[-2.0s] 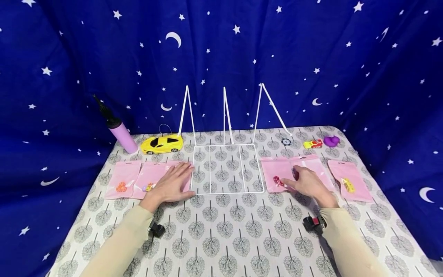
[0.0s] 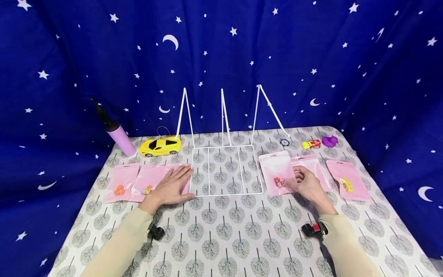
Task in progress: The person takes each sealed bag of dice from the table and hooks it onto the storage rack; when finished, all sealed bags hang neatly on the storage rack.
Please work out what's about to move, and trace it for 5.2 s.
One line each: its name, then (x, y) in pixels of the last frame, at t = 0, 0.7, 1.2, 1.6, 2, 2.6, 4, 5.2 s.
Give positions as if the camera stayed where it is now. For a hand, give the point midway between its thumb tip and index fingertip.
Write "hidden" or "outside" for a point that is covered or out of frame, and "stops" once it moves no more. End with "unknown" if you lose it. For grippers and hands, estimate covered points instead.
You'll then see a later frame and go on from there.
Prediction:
pink sealed bag of red dice: (278, 173) (280, 172) (279, 172) (282, 169) (282, 170) (282, 174) (288, 167) (285, 152)
right hand: (294, 177) (295, 178) (295, 178) (298, 177) (299, 179) (300, 184) (305, 177) (299, 160)

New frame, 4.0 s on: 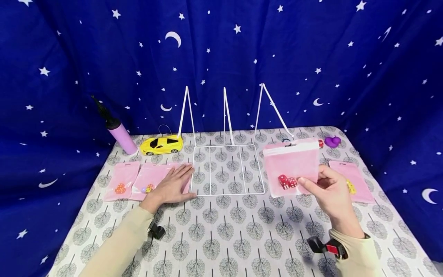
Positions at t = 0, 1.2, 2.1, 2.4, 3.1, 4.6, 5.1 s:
pink sealed bag of red dice: (291, 168) (288, 153) (281, 140) (279, 135) (274, 125) (265, 109) (265, 108)
right hand: (309, 178) (303, 161) (295, 147) (292, 143) (288, 134) (278, 118) (276, 122)

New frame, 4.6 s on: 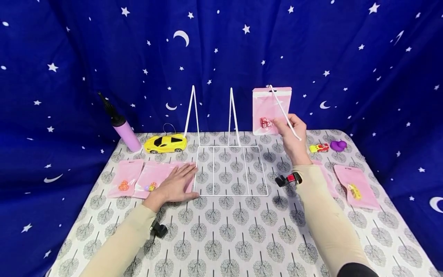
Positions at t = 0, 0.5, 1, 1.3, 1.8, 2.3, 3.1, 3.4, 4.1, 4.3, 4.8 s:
right hand: (284, 120) (282, 124) (284, 132) (288, 139) (299, 148) (314, 154) (333, 165) (333, 169) (331, 174) (330, 175) (329, 177)

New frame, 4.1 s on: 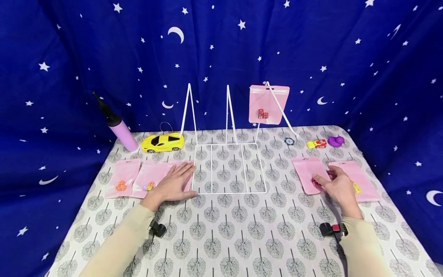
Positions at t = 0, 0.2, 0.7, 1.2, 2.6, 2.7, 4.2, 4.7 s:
pink sealed bag of red dice: (311, 175) (312, 176) (312, 175) (313, 175) (312, 167) (312, 167) (306, 169) (305, 171)
right hand: (329, 170) (328, 171) (327, 174) (328, 173) (323, 170) (323, 169) (316, 173) (316, 176)

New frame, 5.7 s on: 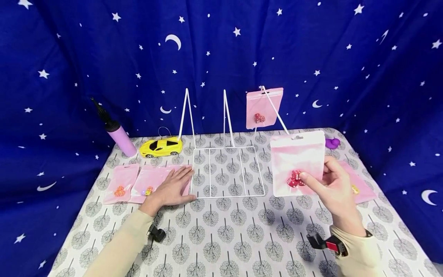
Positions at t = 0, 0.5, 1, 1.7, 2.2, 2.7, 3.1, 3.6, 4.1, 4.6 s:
pink sealed bag of red dice: (298, 164) (293, 164) (290, 159) (284, 150) (281, 143) (277, 136) (275, 132) (272, 126) (270, 122) (268, 118)
right hand: (311, 168) (307, 166) (302, 162) (294, 152) (291, 146) (287, 139) (286, 137) (284, 132) (283, 127) (280, 123)

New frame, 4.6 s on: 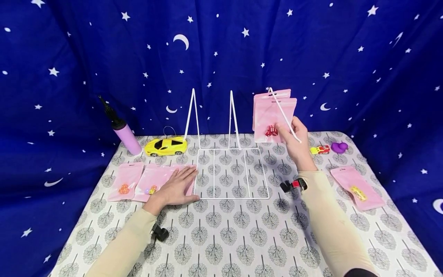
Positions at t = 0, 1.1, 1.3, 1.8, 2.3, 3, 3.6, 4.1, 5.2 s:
right hand: (287, 126) (284, 125) (288, 129) (285, 134) (289, 142) (308, 150) (334, 157) (347, 159) (373, 171)

